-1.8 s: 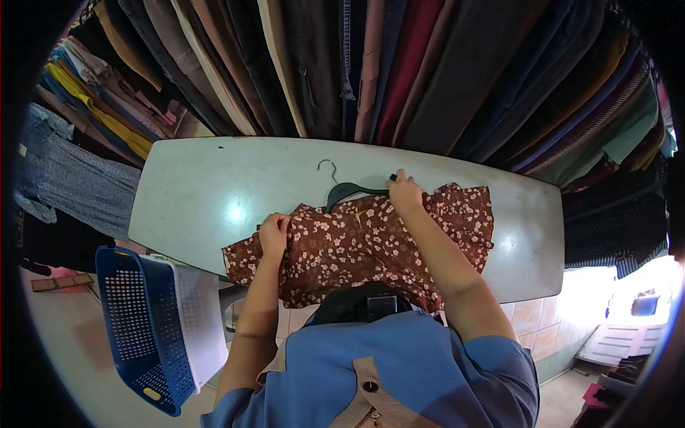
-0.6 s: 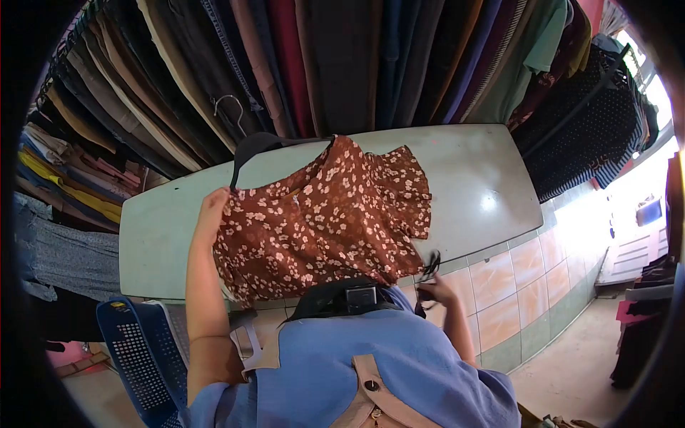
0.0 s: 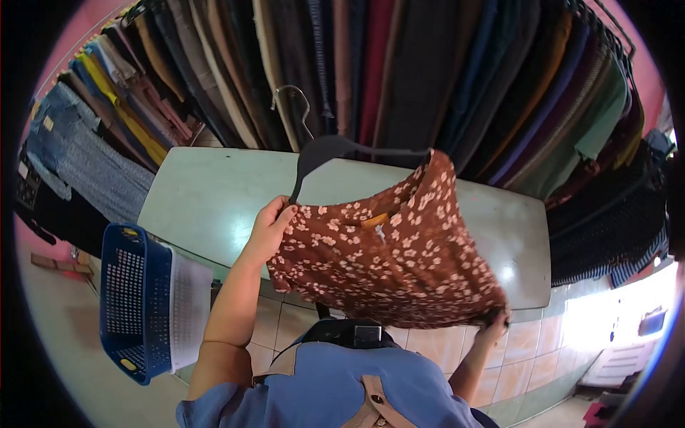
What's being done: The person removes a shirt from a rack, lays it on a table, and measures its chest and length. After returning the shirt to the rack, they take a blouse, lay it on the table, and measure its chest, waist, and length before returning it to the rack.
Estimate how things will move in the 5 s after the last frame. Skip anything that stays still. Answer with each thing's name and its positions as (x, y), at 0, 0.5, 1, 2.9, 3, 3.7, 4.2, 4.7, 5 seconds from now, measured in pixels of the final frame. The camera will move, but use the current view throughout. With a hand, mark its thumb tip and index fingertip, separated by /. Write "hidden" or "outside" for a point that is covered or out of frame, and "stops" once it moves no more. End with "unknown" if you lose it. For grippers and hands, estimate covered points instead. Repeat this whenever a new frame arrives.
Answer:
brown floral dress: (387, 262) (336, 177) (367, 170) (367, 213) (365, 211) (387, 233) stops
black clothes hanger: (323, 148) (181, 176) (199, 196) (201, 191) stops
retractable tape measure with black strap: (497, 318) (408, 90) (558, 160) (610, 287) (615, 303) (303, 210) (312, 215) stops
left hand: (295, 207)/(299, 208) (197, 213)/(202, 211) (211, 219)/(215, 222) (205, 212)/(198, 203) (204, 209)/(202, 198) (287, 207)/(296, 213) (222, 187)/(222, 188) (224, 198)/(222, 191) (235, 212)/(235, 193)
right hand: (503, 309)/(502, 306) (395, 82)/(403, 94) (571, 154)/(561, 149) (616, 287)/(615, 273) (619, 302)/(621, 291) (298, 213)/(301, 198) (310, 222)/(313, 210) stops

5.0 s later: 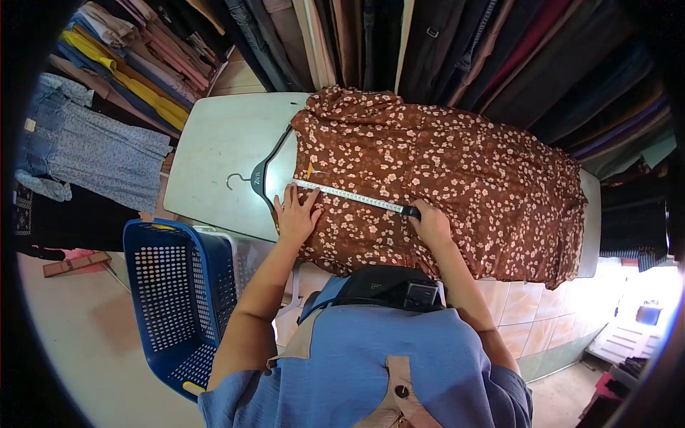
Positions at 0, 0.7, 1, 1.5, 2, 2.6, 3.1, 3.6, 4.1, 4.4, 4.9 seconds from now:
retractable tape measure with black strap: (412, 212) (471, 223) (488, 225) (523, 232) (565, 238) (593, 249) (594, 248) (595, 247) (587, 247) (587, 247) (544, 234)
left hand: (320, 209)/(316, 188) (334, 212)/(336, 191) (339, 211)/(337, 193) (353, 220)/(356, 199) (370, 217)/(368, 197) (377, 223)/(372, 200) stops
right hand: (412, 217)/(415, 208) (473, 229)/(475, 217) (492, 233)/(493, 220) (528, 239)/(529, 228) (565, 244)/(566, 235) (585, 254)/(587, 245) (587, 254)/(587, 245) (587, 253)/(588, 244) (587, 254)/(588, 244) (588, 253)/(588, 244) (554, 240)/(555, 231)

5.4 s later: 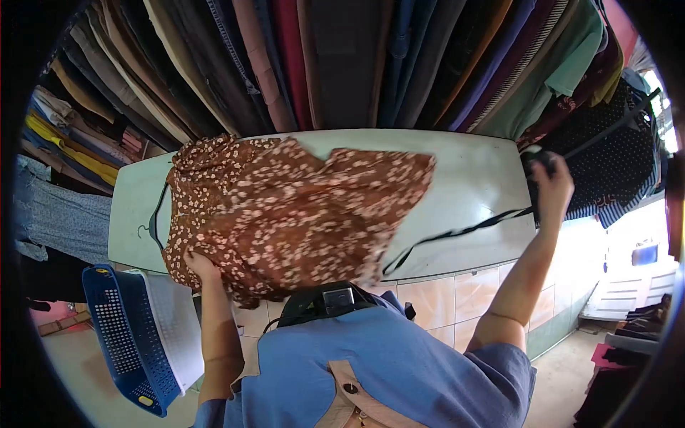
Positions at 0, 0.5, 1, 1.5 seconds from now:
brown floral dress: (284, 219) (268, 220) (270, 213) (258, 220)
black clothes hanger: (153, 226) (150, 228) (158, 225) (148, 208)
retractable tape measure with black strap: (541, 163) (522, 139) (451, 184) (451, 184)
left hand: (196, 244)/(194, 238) (216, 257)/(213, 240) (163, 250)/(156, 254) (152, 231)/(150, 229)
right hand: (533, 165)/(542, 154) (511, 139)/(519, 134) (366, 198)/(380, 176) (370, 290)/(368, 281)

